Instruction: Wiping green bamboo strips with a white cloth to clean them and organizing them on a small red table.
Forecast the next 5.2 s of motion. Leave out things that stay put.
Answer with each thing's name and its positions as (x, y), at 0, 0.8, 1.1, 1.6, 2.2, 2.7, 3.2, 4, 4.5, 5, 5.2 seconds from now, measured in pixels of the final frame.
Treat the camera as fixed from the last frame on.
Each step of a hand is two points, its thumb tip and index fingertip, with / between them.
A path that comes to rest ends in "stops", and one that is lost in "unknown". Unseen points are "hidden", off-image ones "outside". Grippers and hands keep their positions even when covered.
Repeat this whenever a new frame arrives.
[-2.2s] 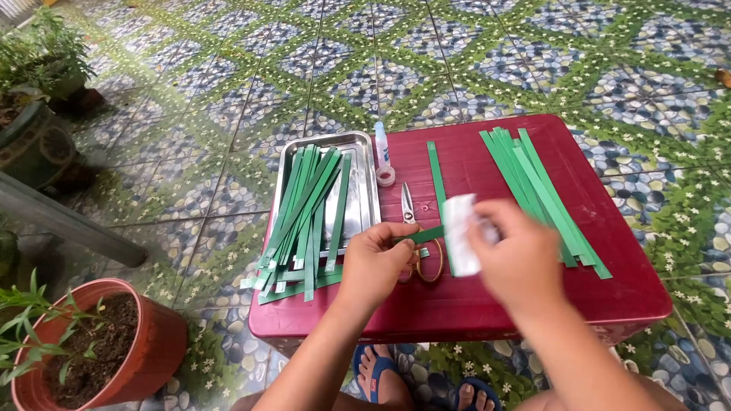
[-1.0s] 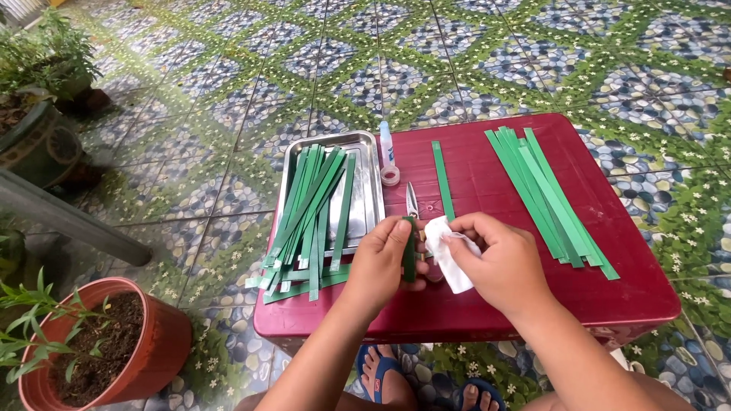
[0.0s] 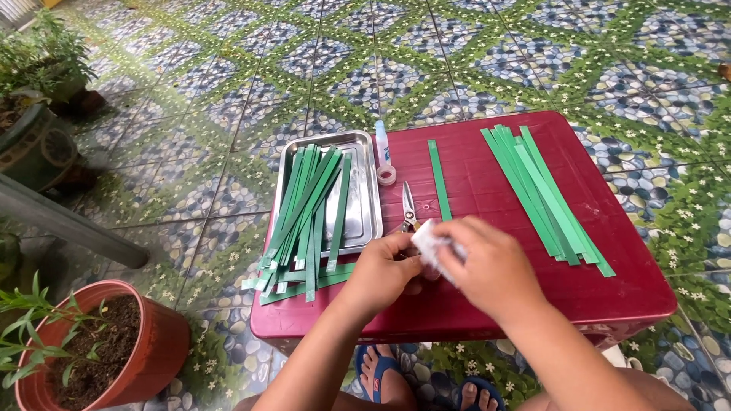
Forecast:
white cloth: (429, 244) (429, 252) (467, 229) (470, 227) (457, 236) (453, 243) (439, 259) (471, 291) stops
short green strip piece: (411, 251) (426, 241) (431, 236) (430, 235) (429, 239) (426, 242) (426, 242) (428, 244) (429, 239) (428, 237) (421, 239)
left hand: (430, 260)/(433, 248) (426, 259)/(427, 248) (423, 258)/(423, 244) (417, 250)/(422, 232) (421, 250)/(434, 245) (420, 250)/(433, 247) (420, 255)/(436, 254) (422, 249)/(424, 235) (423, 246)/(418, 234) stops
right hand: (443, 248)/(436, 237) (440, 249)/(434, 239) (475, 220)/(478, 210) (475, 217)/(480, 207) (463, 228)/(466, 220) (459, 234)/(459, 218) (444, 248)/(439, 234) (448, 246)/(442, 239) (451, 240)/(448, 236) (451, 237)/(452, 236) (453, 233)/(453, 233)

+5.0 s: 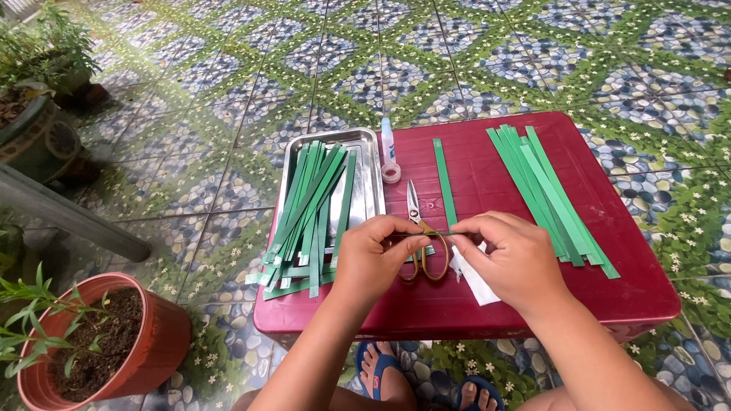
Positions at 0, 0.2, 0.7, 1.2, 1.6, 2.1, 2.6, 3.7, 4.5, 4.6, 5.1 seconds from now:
short green strip piece: (433, 234) (426, 235) (417, 235) (411, 236) (409, 237) (405, 235) (408, 232) (424, 228) (411, 242) stops
left hand: (429, 241)/(422, 232) (432, 242)/(424, 233) (439, 239)/(431, 233) (444, 235)/(438, 233) (436, 235)/(431, 245) (432, 239)/(421, 257) (435, 235)/(428, 254) (431, 235)/(424, 221) (442, 239)/(431, 236) (441, 237)/(431, 240) (443, 235)/(432, 233)
right hand: (456, 234)/(457, 234) (458, 230)/(458, 230) (451, 235)/(448, 232) (445, 241)/(445, 236) (447, 242)/(445, 240) (441, 249)/(443, 248) (442, 249)/(447, 247) (452, 233)/(451, 237) stops

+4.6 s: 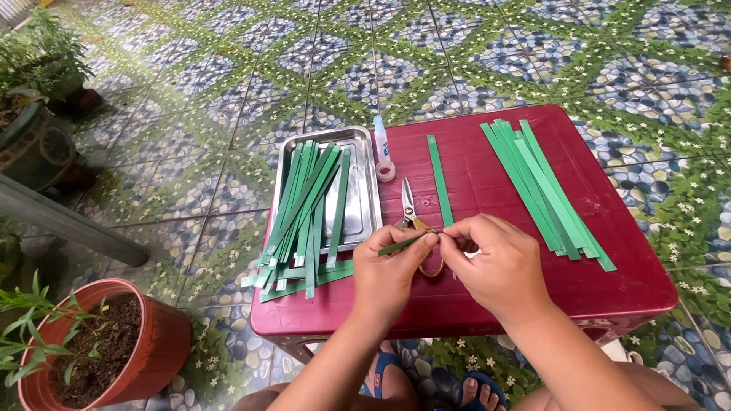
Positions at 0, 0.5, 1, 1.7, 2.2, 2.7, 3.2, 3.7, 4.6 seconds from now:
short green strip piece: (404, 243) (403, 238) (411, 234) (420, 230) (473, 213) (541, 196) (473, 202) (483, 198) (454, 207)
left hand: (434, 236)/(424, 239) (436, 234)/(425, 232) (428, 242)/(420, 224) (414, 235)/(407, 226) (400, 227)/(393, 210) (320, 223)/(309, 211) (319, 235)/(308, 223) (320, 235)/(312, 222) (309, 232)/(307, 217)
right hand: (447, 230)/(447, 242) (443, 230)/(447, 237) (443, 231)/(445, 233) (454, 225)/(453, 225) (472, 215)/(470, 214) (558, 198)/(553, 195) (485, 214)/(483, 211) (496, 208)/(494, 204) (469, 235)/(461, 225)

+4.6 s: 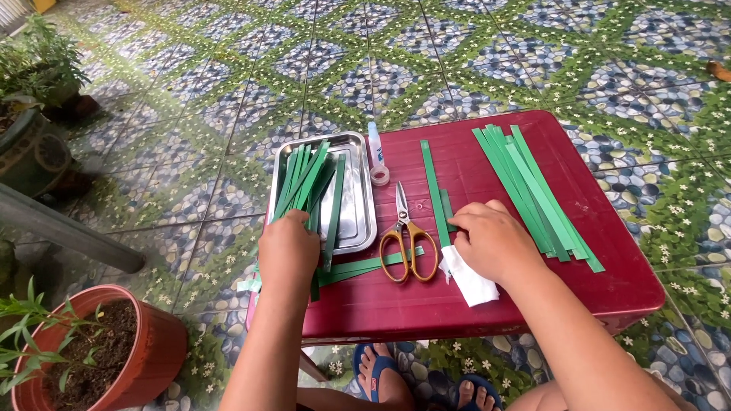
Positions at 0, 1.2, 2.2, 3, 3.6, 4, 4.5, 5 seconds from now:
long green strip: (308, 183) (266, 169) (345, 149) (346, 130) (349, 133) stops
bundle of green strips: (532, 198) (532, 198) (532, 198) (532, 198) (523, 188) stops
left hand: (304, 235)/(302, 220) (254, 220)/(252, 216) (327, 218)/(332, 213) (325, 218)/(339, 204) stops
right hand: (462, 237)/(454, 227) (549, 198)/(536, 186) (477, 236)/(481, 235) (450, 238)/(450, 227) (521, 238)/(533, 222) (521, 240)/(531, 226) (507, 234)/(521, 225) (510, 234)/(517, 223)

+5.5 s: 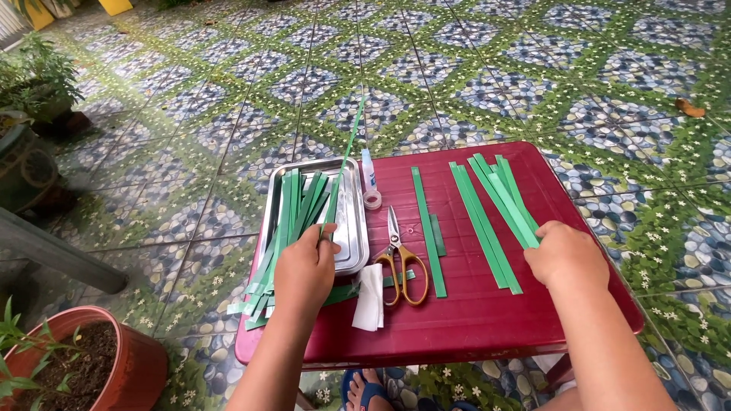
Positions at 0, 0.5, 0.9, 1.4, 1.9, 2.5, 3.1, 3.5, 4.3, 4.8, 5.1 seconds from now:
long green strip: (346, 160) (345, 161) (323, 181) (325, 188) (334, 188) (333, 188) (331, 190) (335, 190) (333, 169) stops
light green strip: (507, 202) (501, 220) (430, 249) (467, 233) (443, 229) (439, 233) (463, 242) (452, 242) (446, 243) stops
dark green strip: hidden hidden (444, 270) (471, 238) (443, 244) stops
bundle of green strips: (508, 217) (508, 217) (508, 217) (508, 217) (508, 217) (508, 217) (508, 217) (508, 217) (513, 212) (521, 211) (521, 206)
right hand: (534, 251)/(540, 232) (512, 240)/(513, 245) (458, 280)/(461, 283) (477, 253)/(479, 250) (454, 266)/(455, 239) (451, 271)/(456, 261) (476, 277)/(477, 265) (463, 276)/(462, 261) (532, 247)/(544, 230) (549, 247)/(544, 235) (531, 243)/(549, 227)

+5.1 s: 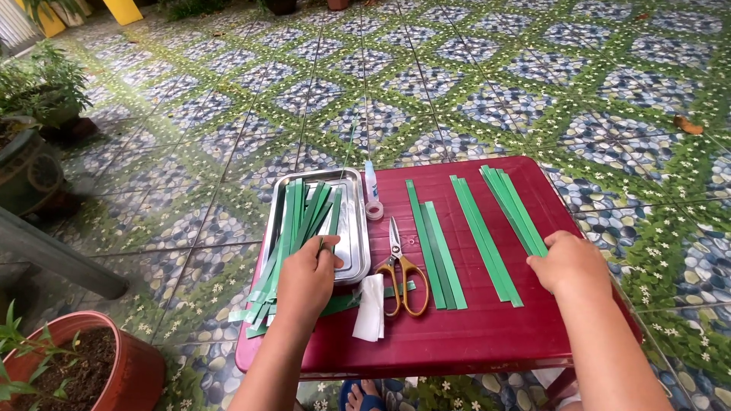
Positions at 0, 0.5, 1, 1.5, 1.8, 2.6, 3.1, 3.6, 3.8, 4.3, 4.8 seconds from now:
long green strip: (340, 183) (342, 189) (349, 187) (339, 200) (348, 208) (326, 233) stops
bundle of green strips: (521, 220) (513, 225) (500, 227) (497, 225) (497, 223) (486, 226) (481, 224) (456, 195) (416, 225) (439, 239) (437, 235)
left hand: (320, 254)/(339, 245) (321, 255)/(340, 247) (329, 250)/(340, 240) (328, 255)/(332, 245) (331, 258)/(330, 248) (342, 259)/(331, 229) (363, 266)/(364, 240) (411, 246)/(404, 212) (433, 249)/(434, 221) (458, 258)/(455, 237) (434, 246)/(443, 207)
right hand: (531, 257)/(548, 241) (528, 265)/(546, 266) (520, 267)/(536, 256) (520, 263)/(536, 258) (517, 245)/(528, 248) (498, 272)/(515, 261) (494, 276)/(517, 262) (463, 276)/(453, 279) (415, 290)/(430, 301) (418, 287)/(430, 300) (418, 275)/(428, 297)

